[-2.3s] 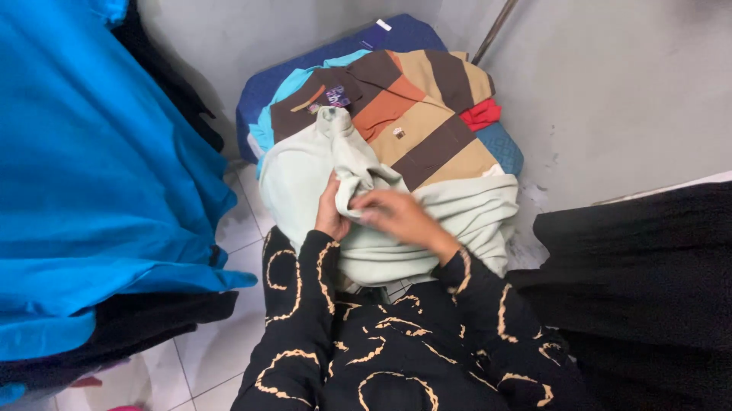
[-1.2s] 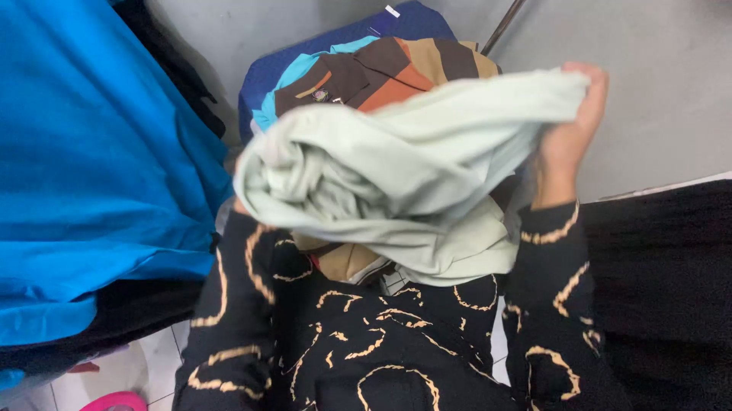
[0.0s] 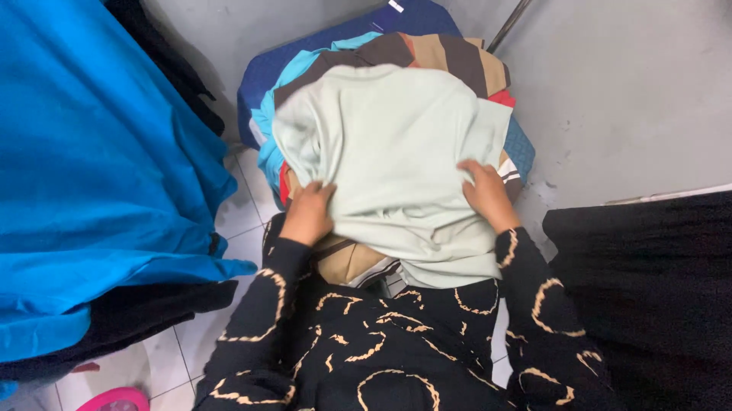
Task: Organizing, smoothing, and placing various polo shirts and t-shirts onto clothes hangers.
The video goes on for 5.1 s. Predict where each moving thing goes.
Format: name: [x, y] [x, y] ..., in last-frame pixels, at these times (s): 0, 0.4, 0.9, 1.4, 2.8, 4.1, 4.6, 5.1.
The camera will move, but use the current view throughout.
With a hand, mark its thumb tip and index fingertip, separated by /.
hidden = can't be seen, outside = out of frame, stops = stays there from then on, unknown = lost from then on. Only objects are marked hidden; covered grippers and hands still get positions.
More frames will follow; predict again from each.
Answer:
pale mint green polo shirt: [395, 166] [393, 183] [390, 183] [383, 184] stops
left hand: [321, 216]/[335, 187] [324, 170]/[328, 156] [317, 173]/[311, 162] [226, 172]/[174, 165] [360, 163]/[340, 125] [377, 180]/[360, 144] [376, 180]/[358, 146] [358, 200]/[337, 164]
right hand: [465, 187]/[461, 168] [449, 155]/[453, 136] [399, 152]/[412, 125] [397, 155]/[409, 128] [388, 146]/[400, 118] [367, 164]/[382, 131] [369, 163]/[381, 133] [398, 170]/[416, 145]

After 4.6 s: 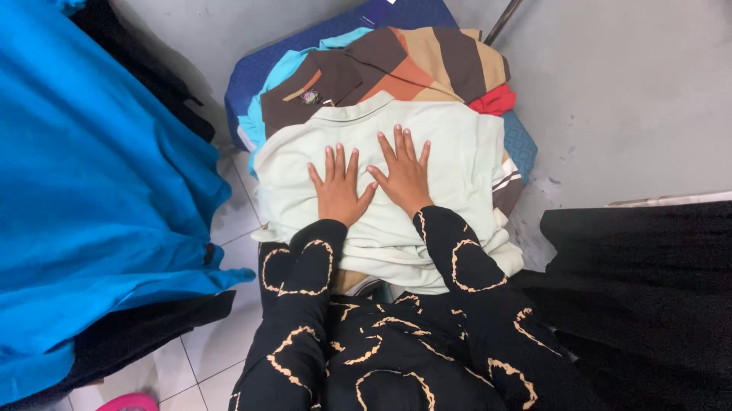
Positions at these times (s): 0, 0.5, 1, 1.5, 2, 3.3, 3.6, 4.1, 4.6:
left hand: [376, 184]/[356, 149] [357, 206]/[334, 169] [372, 183]/[353, 150] [371, 187]/[351, 150] [347, 188]/[317, 154] [322, 175]/[290, 144] [361, 181]/[333, 142] [372, 196]/[348, 158] [355, 200]/[321, 165]
right hand: [367, 167]/[379, 134] [398, 172]/[416, 145] [366, 166]/[378, 135] [369, 167]/[379, 133] [406, 157]/[423, 127] [415, 138]/[428, 106] [382, 152]/[398, 118] [369, 174]/[379, 140] [401, 170]/[419, 140]

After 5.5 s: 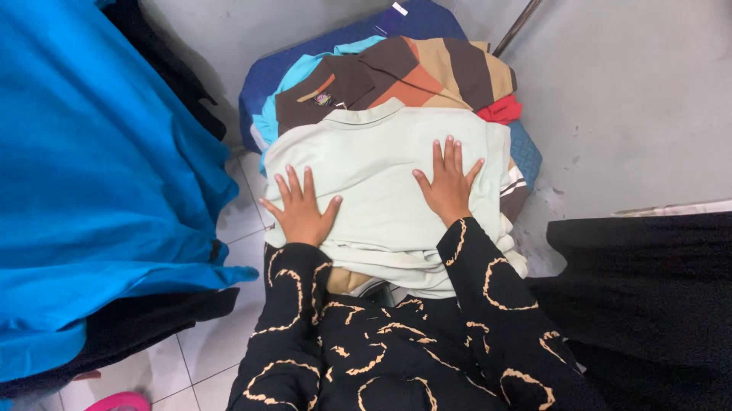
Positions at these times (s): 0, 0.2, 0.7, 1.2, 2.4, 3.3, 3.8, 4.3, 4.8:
left hand: [338, 199]/[308, 169] [349, 195]/[312, 164] [379, 184]/[355, 147] [334, 175]/[303, 144] [357, 197]/[332, 162] [375, 203]/[345, 172] [387, 191]/[361, 154] [385, 189]/[364, 153] [353, 186]/[324, 151]
right hand: [414, 171]/[437, 142] [410, 168]/[433, 141] [371, 162]/[385, 131] [410, 147]/[431, 118] [405, 173]/[424, 144] [387, 179]/[408, 151] [374, 168]/[391, 135] [372, 167]/[385, 136] [403, 157]/[423, 127]

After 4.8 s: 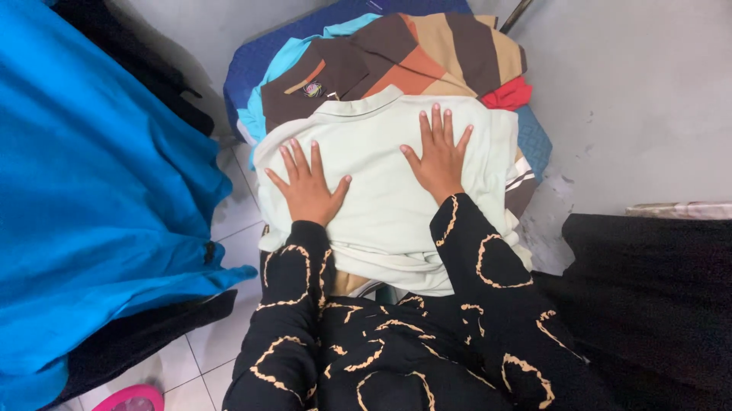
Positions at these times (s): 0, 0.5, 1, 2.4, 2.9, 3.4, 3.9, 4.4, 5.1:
left hand: [348, 179]/[316, 143] [379, 193]/[362, 160] [358, 202]/[330, 169] [375, 195]/[357, 161] [365, 204]/[343, 170] [371, 178]/[355, 144] [371, 184]/[354, 151] [383, 181]/[380, 147] [383, 177]/[376, 144]
right hand: [400, 146]/[421, 113] [366, 176]/[374, 140] [397, 172]/[418, 143] [365, 177]/[385, 139] [381, 184]/[397, 149] [362, 164]/[377, 128] [364, 170]/[377, 135] [383, 163]/[390, 129] [381, 159]/[395, 127]

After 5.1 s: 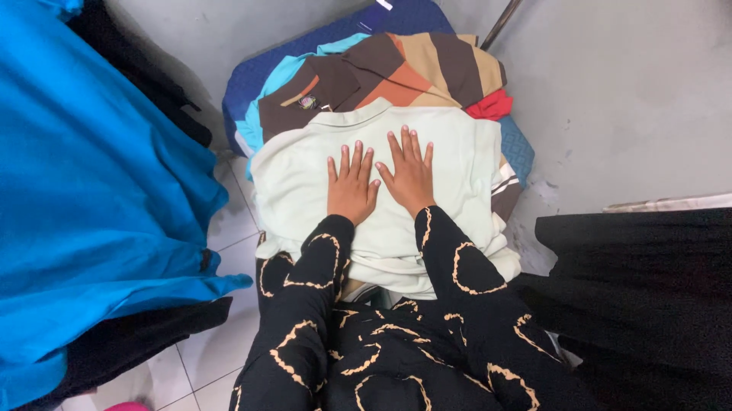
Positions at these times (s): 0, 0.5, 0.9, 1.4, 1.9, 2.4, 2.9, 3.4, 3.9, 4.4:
left hand: [379, 181]/[371, 149] [351, 177]/[338, 149] [352, 175]/[336, 149] [361, 196]/[346, 166] [371, 187]/[364, 155] [372, 199]/[362, 168] [352, 184]/[336, 153] [354, 187]/[339, 157] [369, 195]/[360, 161] [372, 182]/[362, 152]
right hand: [376, 164]/[389, 133] [354, 171]/[362, 138] [353, 174]/[361, 140] [361, 188]/[367, 155] [368, 173]/[385, 138] [375, 179]/[390, 147] [354, 173]/[365, 138] [353, 176]/[364, 142] [367, 182]/[381, 146] [368, 174]/[386, 141]

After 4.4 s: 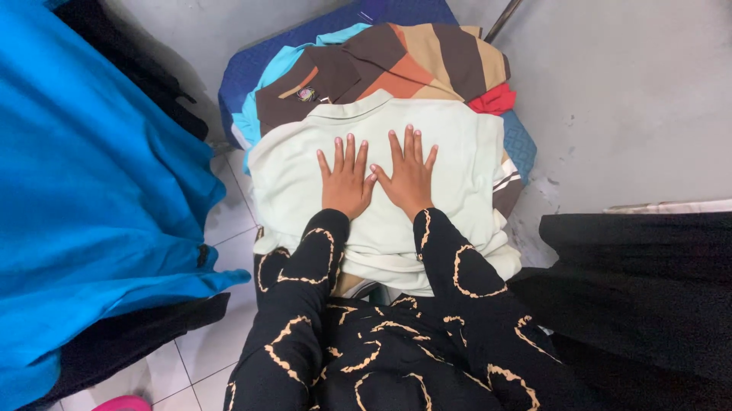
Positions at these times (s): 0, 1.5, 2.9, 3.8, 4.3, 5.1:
left hand: [376, 174]/[366, 143] [368, 181]/[354, 150] [379, 197]/[358, 163] [375, 194]/[364, 160] [378, 195]/[371, 161] [377, 200]/[370, 167]
right hand: [373, 165]/[391, 132] [360, 173]/[371, 135] [371, 181]/[388, 144] [368, 177]/[381, 141] [374, 184]/[383, 147] [374, 185]/[383, 151]

